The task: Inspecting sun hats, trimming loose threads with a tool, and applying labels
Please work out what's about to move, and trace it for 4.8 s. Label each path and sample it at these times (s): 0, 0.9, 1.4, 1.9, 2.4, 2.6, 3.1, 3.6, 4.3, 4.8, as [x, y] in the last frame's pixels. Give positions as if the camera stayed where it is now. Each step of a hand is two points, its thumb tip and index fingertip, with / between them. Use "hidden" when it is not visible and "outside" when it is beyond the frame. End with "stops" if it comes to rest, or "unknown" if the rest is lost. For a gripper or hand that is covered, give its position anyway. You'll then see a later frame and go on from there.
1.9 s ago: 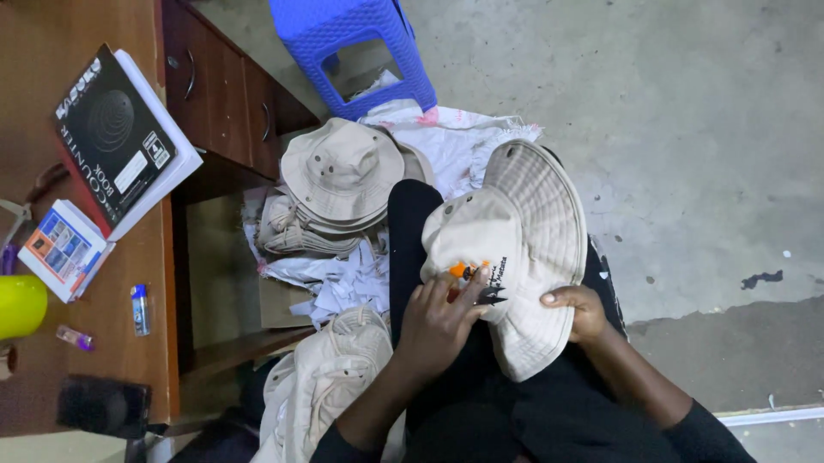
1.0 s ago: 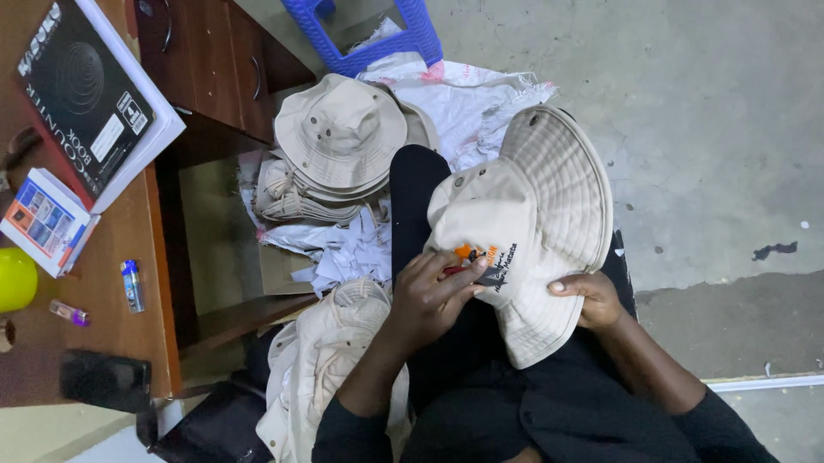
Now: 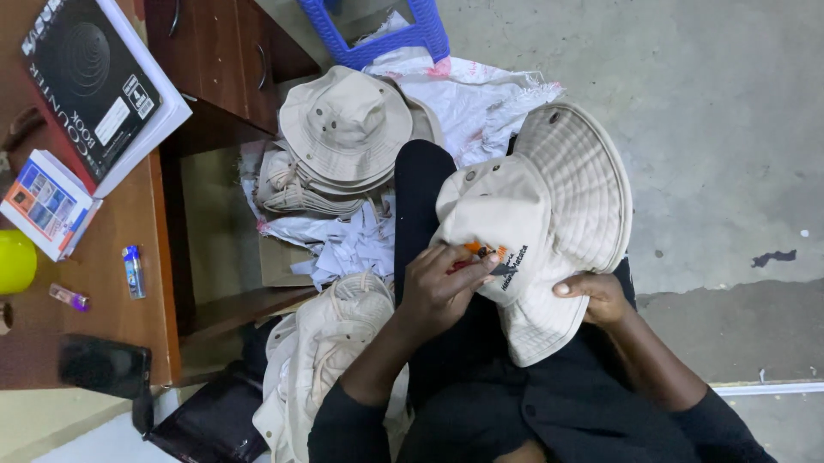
beige sun hat with orange logo: [536, 229] [536, 231] [534, 229] [532, 228] [536, 227] [534, 231] [528, 232] [538, 231] [498, 241] [490, 251]
red thread snips: [474, 262] [485, 273] [480, 265] [480, 253] [476, 255] [475, 259] [472, 255] [453, 240] [472, 295] [477, 293]
left hand: [489, 275]/[497, 261] [493, 284]/[503, 261] [489, 276]/[499, 262] [490, 267]/[492, 244] [480, 267]/[489, 247] [481, 270]/[489, 252] [478, 267]/[486, 251] [487, 264]/[464, 201] [490, 305]/[471, 287] [486, 308]/[493, 284]
right hand: [581, 293]/[563, 280] [582, 298]/[563, 275] [583, 298]/[565, 275] [576, 308]/[556, 278] [569, 303]/[548, 272] [564, 307]/[542, 273] [558, 311]/[539, 292] [560, 307]/[538, 282] [527, 278]/[528, 261] [512, 287]/[510, 261]

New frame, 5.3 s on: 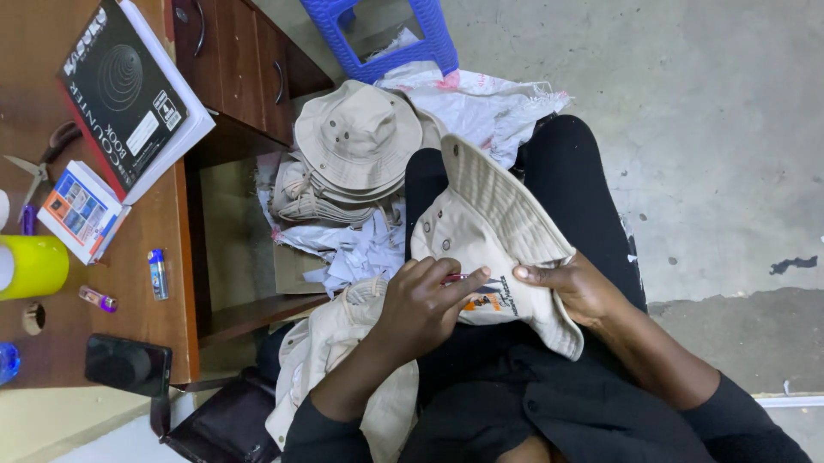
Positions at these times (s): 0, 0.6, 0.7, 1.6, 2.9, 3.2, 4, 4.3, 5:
beige sun hat with orange logo: [489, 244] [492, 243] [492, 240] [500, 242] [503, 241] [502, 241] [522, 229] [528, 224] [533, 221]
red thread snips: [471, 284] [471, 281] [470, 277] [476, 279] [479, 279] [480, 277] [487, 272] [497, 281] [502, 293]
left hand: [474, 295]/[486, 272] [475, 291]/[487, 267] [474, 286]/[486, 263] [479, 290]/[489, 270] [486, 287]/[495, 269] [488, 282]/[498, 268] [498, 280]/[506, 256] [503, 290]/[507, 259] [507, 301]/[505, 272]
right hand: [515, 273]/[511, 245] [513, 275]/[512, 251] [512, 270]/[510, 248] [527, 274]/[516, 256] [524, 274]/[518, 236] [526, 274]/[520, 239] [535, 278]/[525, 253] [547, 266]/[538, 245] [555, 262]/[544, 247]

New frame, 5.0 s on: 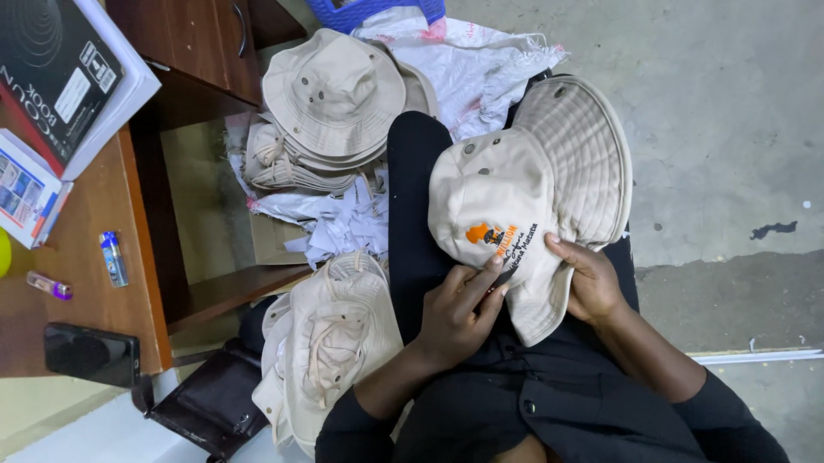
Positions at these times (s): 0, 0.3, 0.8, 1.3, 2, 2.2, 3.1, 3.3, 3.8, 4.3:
red thread snips: [497, 280] [494, 280] [499, 274] [498, 276] [489, 275] [490, 275] [484, 270] [488, 267] [487, 245] [483, 254]
left hand: [502, 288]/[501, 258] [503, 287]/[502, 255] [505, 284]/[498, 256] [505, 284]/[502, 257] [497, 282]/[494, 256] [499, 281]/[496, 258] [492, 278]/[490, 254] [495, 272]/[495, 249] [493, 250]/[491, 223] [489, 261]/[483, 233]
right hand: [552, 243]/[541, 226] [547, 241]/[537, 217] [551, 234]/[536, 216] [552, 235]/[539, 217] [555, 234]/[536, 219] [557, 232]/[536, 219] [557, 233]/[539, 220] [552, 235]/[535, 222] [550, 213]/[535, 192] [559, 230]/[538, 216]

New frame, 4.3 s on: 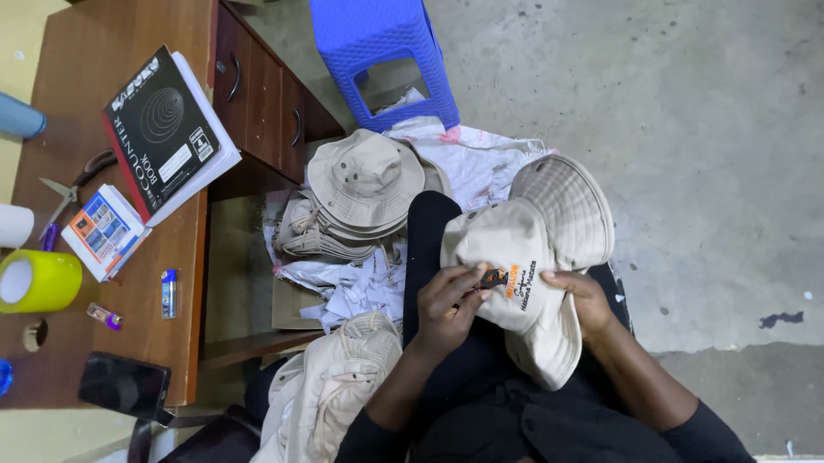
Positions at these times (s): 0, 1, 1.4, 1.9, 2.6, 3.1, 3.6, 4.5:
left hand: [490, 288]/[485, 262] [485, 296]/[490, 279] [493, 301]/[491, 270] [487, 302]/[488, 271] [484, 295]/[491, 274] [478, 295]/[481, 266] [480, 293]/[485, 268] [484, 295]/[489, 268]
right hand: [551, 280]/[533, 269] [553, 287]/[528, 286] [559, 279]/[523, 273] [559, 280]/[526, 276] stops

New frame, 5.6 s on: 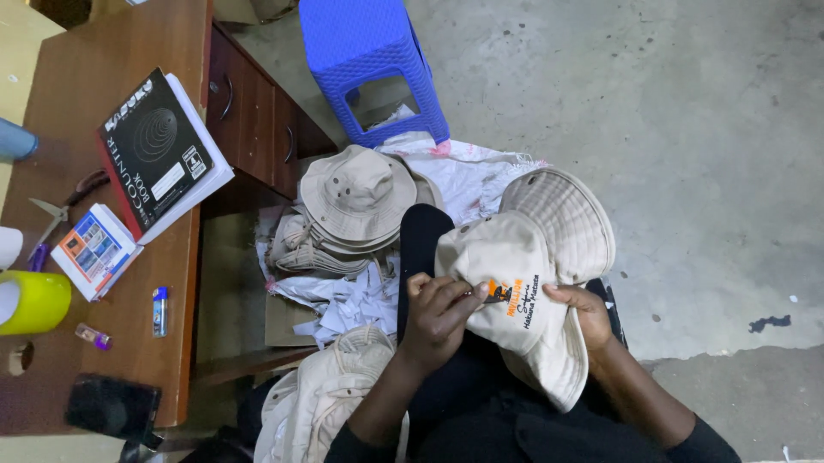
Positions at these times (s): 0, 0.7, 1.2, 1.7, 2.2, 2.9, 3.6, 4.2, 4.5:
red thread snips: [480, 296] [480, 296] [485, 298] [488, 302] [487, 308] [478, 296] [489, 308] stops
left hand: [478, 300]/[489, 288] [484, 304]/[497, 283] [489, 307]/[496, 284] [491, 310]/[496, 286] [491, 314]/[500, 290] [478, 304]/[488, 286] [487, 323]/[497, 290] stops
right hand: [555, 288]/[536, 288] [559, 294]/[540, 292] [554, 303]/[538, 302] [549, 311]/[534, 294] [544, 315]/[530, 290] [544, 307]/[519, 302] [559, 295]/[530, 283] [557, 293]/[529, 295] [555, 292]/[527, 293]

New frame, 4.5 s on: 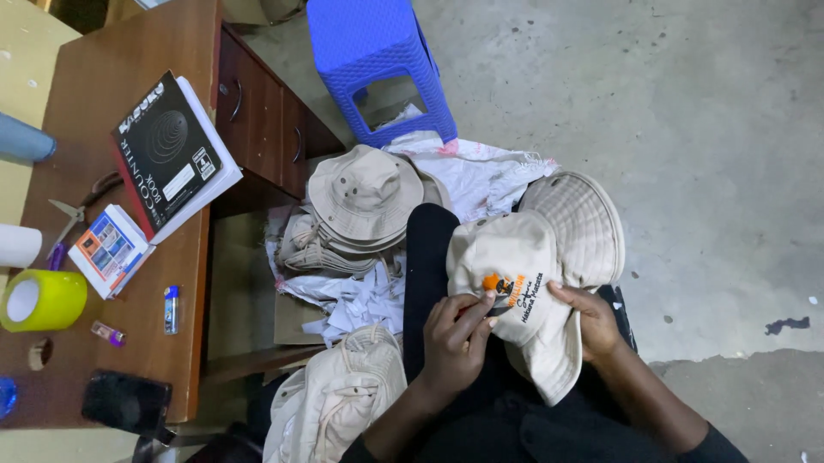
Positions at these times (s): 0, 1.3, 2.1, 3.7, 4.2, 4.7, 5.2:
beige sun hat with orange logo: [536, 275] [531, 272] [542, 280] [573, 248] [584, 253] [564, 258] [570, 260]
red thread snips: [489, 307] [477, 297] [434, 250] [150, 335] stops
blue lighter: [171, 310] [171, 310] [171, 310] [171, 310] [227, 271] [477, 292] [476, 288]
left hand: [490, 321]/[492, 294] [481, 302]/[486, 288] [435, 257]/[423, 214] [170, 321]/[165, 322] [243, 282]/[232, 267] [482, 277]/[498, 285] [482, 270]/[491, 296]
right hand: [557, 289]/[530, 291] [552, 283]/[530, 284] [569, 285]/[538, 274] [615, 314]/[598, 285] [602, 279]/[588, 273] [563, 313]/[560, 295] [559, 316]/[553, 301]

